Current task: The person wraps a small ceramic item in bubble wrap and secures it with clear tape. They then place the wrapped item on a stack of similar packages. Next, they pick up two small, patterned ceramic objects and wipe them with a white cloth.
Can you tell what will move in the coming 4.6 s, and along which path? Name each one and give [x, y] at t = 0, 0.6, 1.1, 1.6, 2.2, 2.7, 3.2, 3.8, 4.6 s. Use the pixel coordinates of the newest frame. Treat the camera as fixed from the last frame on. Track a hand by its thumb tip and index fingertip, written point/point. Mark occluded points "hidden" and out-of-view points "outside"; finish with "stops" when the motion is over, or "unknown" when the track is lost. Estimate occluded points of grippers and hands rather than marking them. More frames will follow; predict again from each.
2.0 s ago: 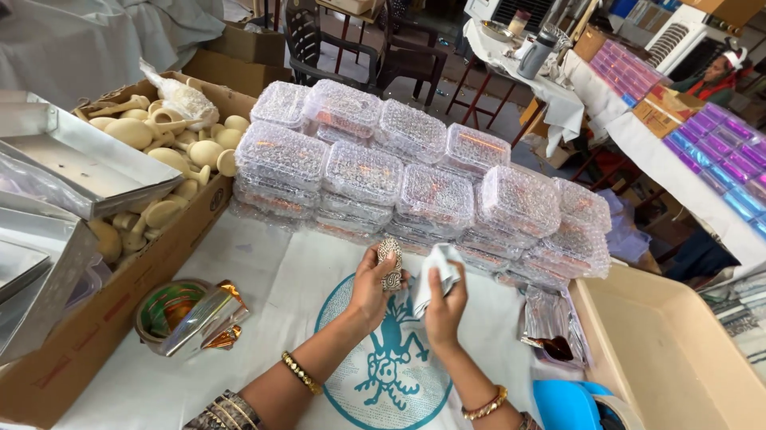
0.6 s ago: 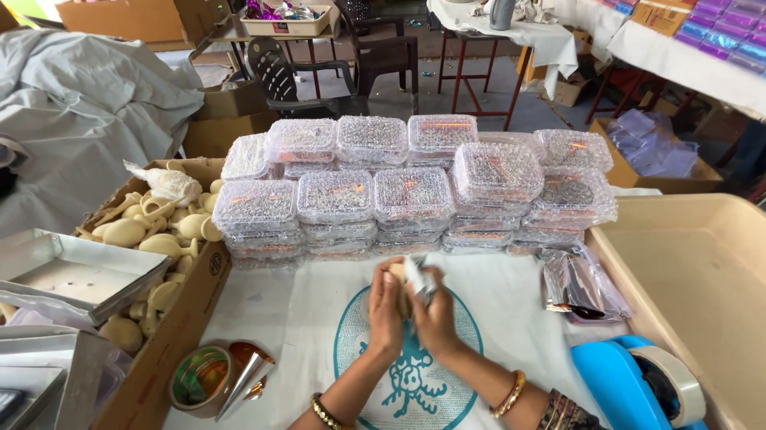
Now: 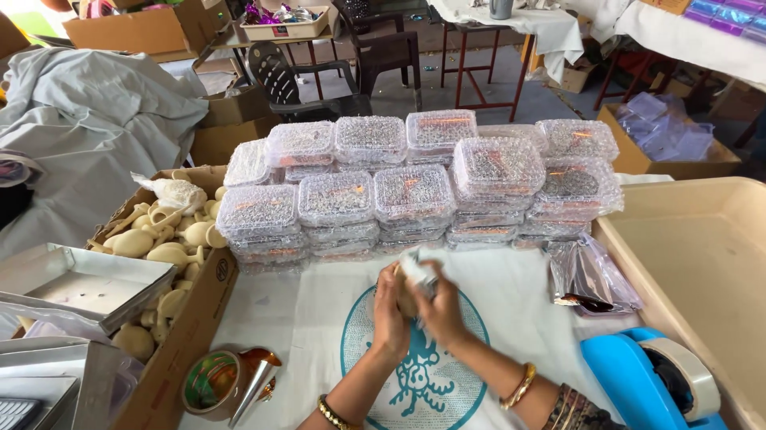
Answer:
white wiping cloth: [418, 270] [405, 287] [420, 271] [424, 278] [425, 264] [434, 259] [422, 273] [428, 266] [424, 273]
small patterned tan block: [403, 293] [391, 274] [396, 266] [400, 268] [403, 270] [407, 279] [404, 286] [414, 289] [392, 272]
left hand: [390, 277]/[403, 266] [375, 272]/[390, 259] [403, 270]/[393, 257] [408, 265]/[400, 253] [409, 278]/[401, 249] [414, 281]/[407, 262] [403, 275]/[398, 258] [413, 282]/[416, 266] [404, 276]/[381, 253]
right hand: [417, 277]/[421, 266] [399, 293]/[401, 290] [415, 275]/[412, 265] [414, 281]/[418, 274] [414, 273]/[417, 267] [424, 258]/[422, 253] [411, 278]/[413, 277] [416, 275]/[418, 268] [416, 280]/[420, 277]

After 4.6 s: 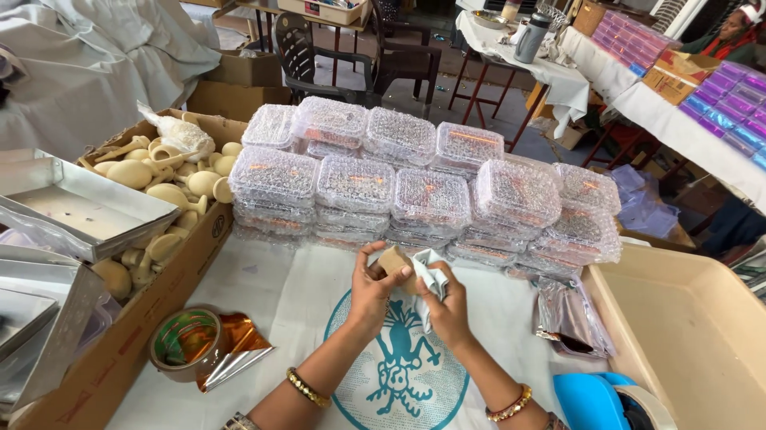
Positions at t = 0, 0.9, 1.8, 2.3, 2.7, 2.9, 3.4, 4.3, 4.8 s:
white wiping cloth: [430, 275] [456, 258] [442, 273] [458, 268] [412, 281] [437, 293] hidden hidden hidden
small patterned tan block: [397, 268] [431, 295] [421, 296] [431, 304] [380, 255] [383, 256] [420, 283] [419, 301] [419, 302]
small patterned tan block: [377, 292] [377, 292] [377, 292] [377, 292] [377, 292] [377, 292] [384, 295] [395, 299] [399, 300]
left hand: [410, 273]/[389, 246] [434, 292]/[432, 266] [410, 278]/[426, 276] [421, 286]/[437, 288] [372, 250]/[374, 242] [383, 253]/[373, 234] [417, 281]/[406, 259] [396, 334]/[406, 262] [402, 336]/[408, 260]
right hand: [421, 279]/[424, 278] [453, 261]/[452, 254] [432, 275]/[431, 272] [446, 270]/[443, 267] [410, 293]/[412, 282] [447, 299]/[441, 280] [423, 296]/[420, 268] [421, 331]/[413, 265] [422, 330]/[412, 268]

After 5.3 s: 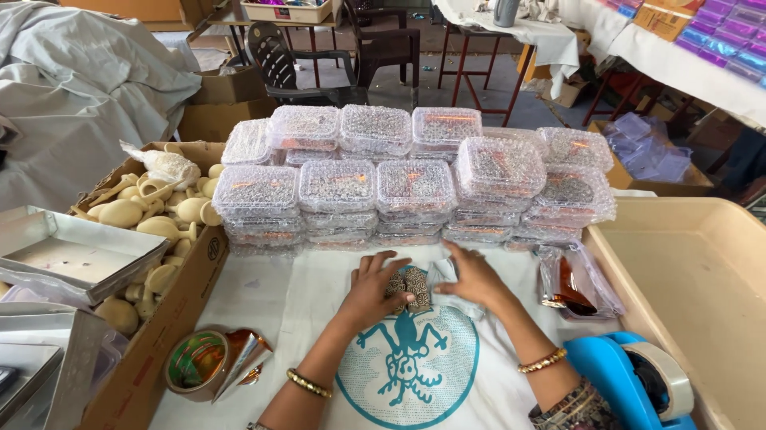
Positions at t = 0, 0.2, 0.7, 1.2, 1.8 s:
left hand: [414, 301]/[409, 261] [415, 303]/[418, 279] [418, 303]/[418, 277] [420, 302]/[420, 275] outside/[402, 410]
right hand: [433, 288]/[439, 238] [444, 279]/[442, 253] [443, 290]/[441, 261] [438, 282]/[436, 261] [424, 277]/[431, 256]

